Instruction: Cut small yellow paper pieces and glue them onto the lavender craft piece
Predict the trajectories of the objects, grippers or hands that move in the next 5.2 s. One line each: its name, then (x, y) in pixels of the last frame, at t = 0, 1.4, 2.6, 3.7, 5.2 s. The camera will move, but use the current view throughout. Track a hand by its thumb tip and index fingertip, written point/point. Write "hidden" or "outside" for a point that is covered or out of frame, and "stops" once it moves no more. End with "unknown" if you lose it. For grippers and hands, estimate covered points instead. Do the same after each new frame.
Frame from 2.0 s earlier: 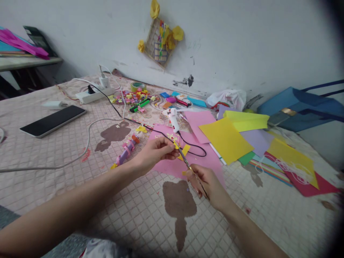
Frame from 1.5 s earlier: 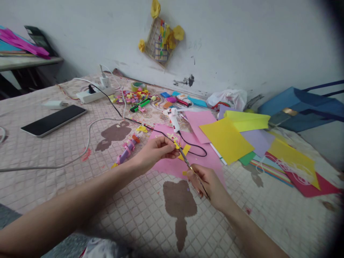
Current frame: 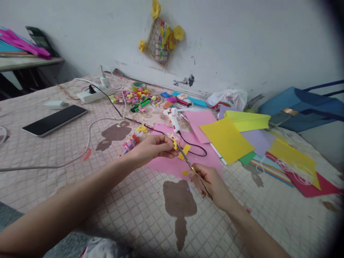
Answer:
gold-handled scissors: (191, 168) (190, 171) (198, 158) (196, 160) (195, 156)
small yellow paper piece: (175, 145) (171, 151) hidden (161, 150) (161, 150)
small yellow paper piece: (185, 173) (185, 173) (185, 173) (185, 167) (184, 165)
left hand: (176, 146)/(172, 147) (173, 151)/(168, 150) (167, 149)/(170, 149) (186, 167)/(184, 166) (185, 157)/(182, 165)
right hand: (187, 171)/(196, 183) (188, 176)/(197, 187) (193, 163)/(195, 170) (188, 167)/(188, 167) (187, 165)/(189, 170)

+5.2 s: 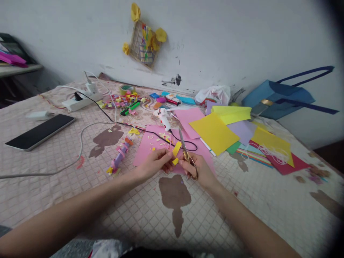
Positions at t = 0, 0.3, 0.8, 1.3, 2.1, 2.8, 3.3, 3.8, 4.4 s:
gold-handled scissors: (185, 152) (183, 154) (185, 151) (186, 152) (183, 156) (179, 162) stops
small yellow paper piece: (175, 161) (175, 164) (175, 161) (176, 163) (172, 151) (167, 144) stops
left hand: (176, 153)/(175, 162) (179, 163)/(174, 166) (177, 161)/(173, 164) (178, 157)/(174, 166) (173, 151)/(169, 155) (167, 144)/(165, 148) stops
right hand: (179, 161)/(181, 165) (177, 163)/(180, 167) (179, 159)/(183, 166) (179, 160)/(183, 166) (181, 158)/(180, 168) (175, 165)/(181, 174) stops

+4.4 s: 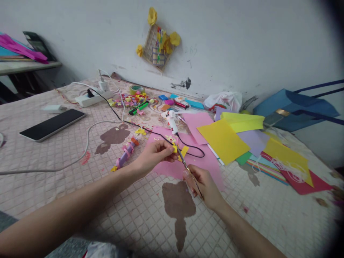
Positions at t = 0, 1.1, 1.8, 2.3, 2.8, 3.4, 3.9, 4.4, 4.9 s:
gold-handled scissors: (187, 168) (187, 167) (188, 163) (188, 163) (187, 165) (186, 168) (187, 169) (187, 168) (190, 158)
small yellow paper piece: (175, 148) (174, 147) (174, 147) (177, 152) (176, 151) (175, 150) (175, 149) (175, 149) (186, 167)
left hand: (175, 148)/(172, 152) (175, 148)/(172, 151) (176, 148)/(172, 151) (178, 151)/(174, 154) (177, 152)/(174, 154) (177, 150)/(173, 153) (177, 150)/(173, 153) (176, 150)/(173, 152) (183, 167)/(186, 169)

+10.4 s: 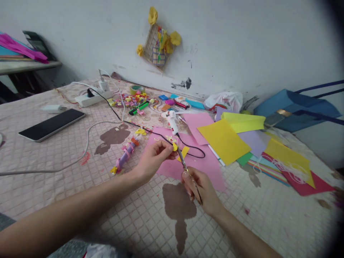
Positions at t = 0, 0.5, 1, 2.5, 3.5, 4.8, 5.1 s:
gold-handled scissors: (185, 168) (185, 168) (185, 169) (195, 160) (188, 167) stops
small yellow paper piece: (175, 147) (174, 147) (174, 146) (183, 168) (176, 148) stops
left hand: (174, 148)/(172, 151) (174, 148)/(173, 151) (173, 147)/(173, 151) (188, 171)/(182, 173) (177, 150)/(173, 153) stops
right hand: (182, 172)/(185, 185) (181, 171)/(186, 185) (182, 171)/(185, 185) (187, 169)/(189, 173) (185, 173)/(190, 184) stops

